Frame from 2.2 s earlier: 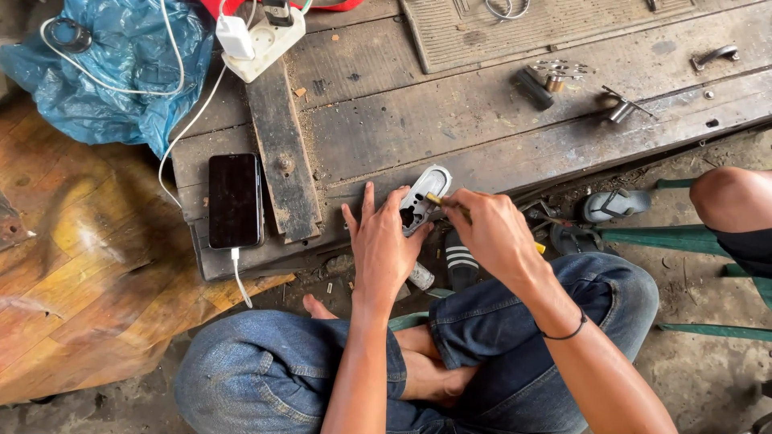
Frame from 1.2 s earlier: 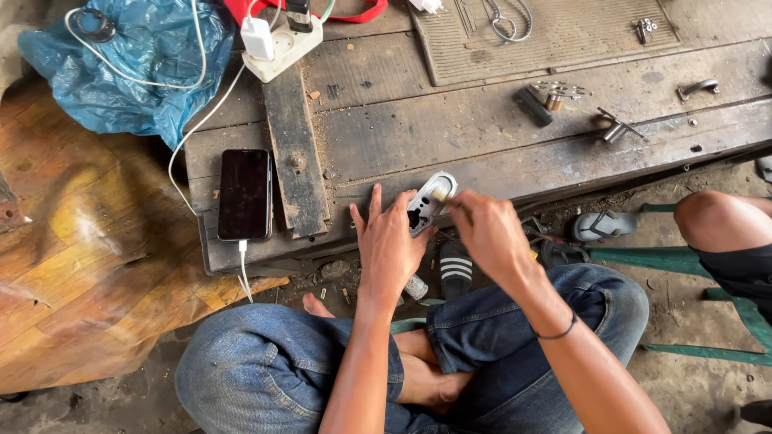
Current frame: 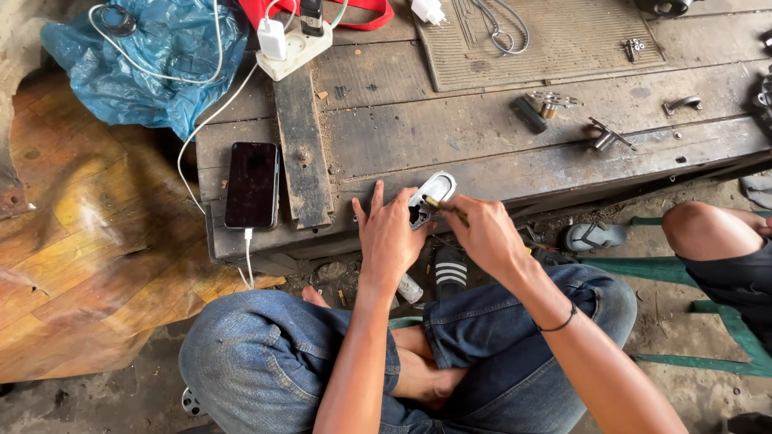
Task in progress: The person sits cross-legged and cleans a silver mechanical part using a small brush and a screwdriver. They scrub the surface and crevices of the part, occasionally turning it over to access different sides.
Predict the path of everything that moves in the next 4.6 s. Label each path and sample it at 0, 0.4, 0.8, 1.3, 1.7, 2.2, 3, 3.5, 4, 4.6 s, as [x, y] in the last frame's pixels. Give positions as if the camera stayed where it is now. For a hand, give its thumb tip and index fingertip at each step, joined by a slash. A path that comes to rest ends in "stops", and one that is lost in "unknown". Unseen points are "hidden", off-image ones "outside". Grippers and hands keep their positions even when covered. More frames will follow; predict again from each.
small yellow-handled wire brush: [451, 210] [468, 187] [471, 182] [447, 175] [434, 184] [438, 194] [444, 207] [441, 208] [455, 196] [449, 203]
right hand: [444, 213]/[441, 213] [461, 191]/[459, 190] [464, 184]/[461, 182] [442, 178]/[442, 175] [428, 188]/[428, 185] [431, 195]/[429, 192] [437, 210]/[436, 207] [435, 213]/[432, 211] [448, 202]/[445, 201] [442, 211]/[439, 207]

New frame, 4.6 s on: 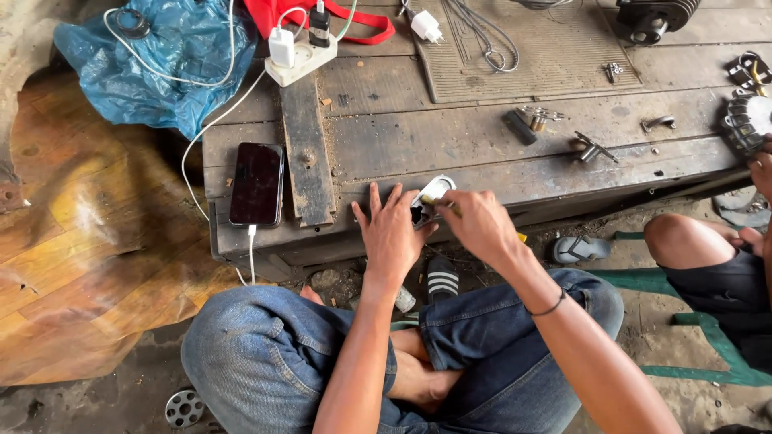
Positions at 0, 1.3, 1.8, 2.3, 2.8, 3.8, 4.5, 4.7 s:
small yellow-handled wire brush: [448, 205] [456, 197] [455, 198] [462, 195] [470, 182] [463, 195] stops
left hand: [434, 229]/[417, 194] [435, 232]/[404, 180] [363, 178]/[307, 140] [436, 236]/[416, 187] [438, 231]/[417, 191] stops
right hand: [441, 212]/[437, 209] [447, 202]/[449, 199] [447, 205]/[445, 201] [452, 201]/[451, 195] [458, 190]/[457, 185] [455, 199]/[454, 195] [452, 205]/[452, 202] [449, 206]/[449, 202]

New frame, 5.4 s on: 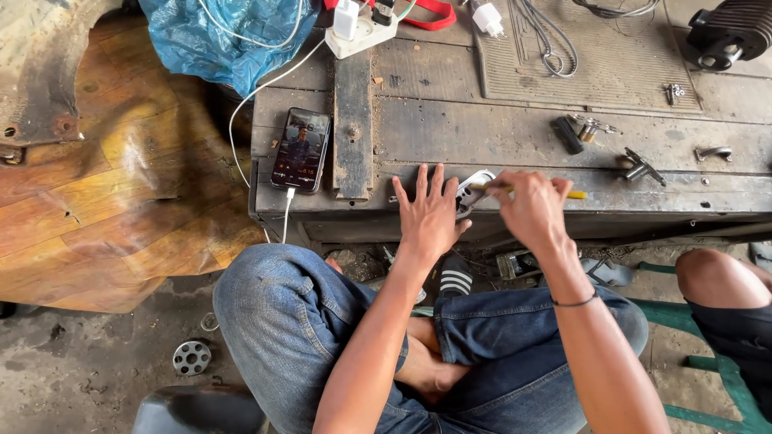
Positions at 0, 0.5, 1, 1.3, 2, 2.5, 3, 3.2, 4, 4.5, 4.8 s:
silver oval metal part: [473, 192] [472, 192] [472, 192] [472, 192] [473, 192] [474, 196] [479, 188] [471, 182] [487, 180] [471, 180] [465, 197]
small yellow-handled wire brush: [502, 188] [498, 195] [493, 198] [501, 187] [499, 195] [500, 193] [529, 203] [528, 215] [524, 204] [498, 257] [502, 274]
left hand: [469, 224]/[455, 182] [469, 221]/[454, 184] [474, 219]/[454, 182] [474, 220]/[454, 182] [476, 220]/[454, 182] [472, 229]/[456, 184] [473, 216]/[459, 187] [461, 195]/[448, 194] [471, 184]/[470, 173] [460, 208]/[443, 179] [451, 226]/[437, 191]
right hand: [493, 194]/[494, 190] [489, 198]/[488, 196] [482, 202]/[483, 202] [492, 194]/[493, 194] [493, 199]/[494, 199] [496, 194]/[497, 194] [533, 211]/[531, 199] [529, 224]/[530, 214] [521, 210]/[523, 193] [500, 263]/[502, 243] [503, 277]/[503, 246]

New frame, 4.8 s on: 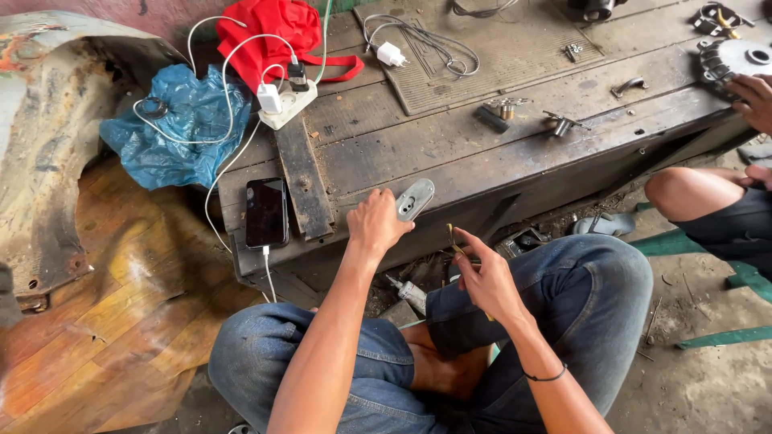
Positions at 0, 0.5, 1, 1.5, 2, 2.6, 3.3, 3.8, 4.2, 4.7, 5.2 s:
small yellow-handled wire brush: [462, 253] [432, 191] [412, 195] [417, 182] [409, 189] [424, 170] [422, 169] [411, 179] [404, 187] [420, 186] [422, 183]
left hand: [409, 230]/[388, 205] [411, 231]/[389, 210] [407, 231]/[388, 202] [413, 228]/[385, 218] stops
right hand: [462, 256]/[455, 230] [447, 203]/[431, 188] [437, 210]/[415, 204] [442, 202]/[418, 188] [432, 203]/[411, 198] [449, 191]/[428, 175] [447, 190]/[427, 178] [439, 201]/[415, 190] [434, 206]/[410, 194] [448, 207]/[424, 192] [448, 208]/[425, 189]

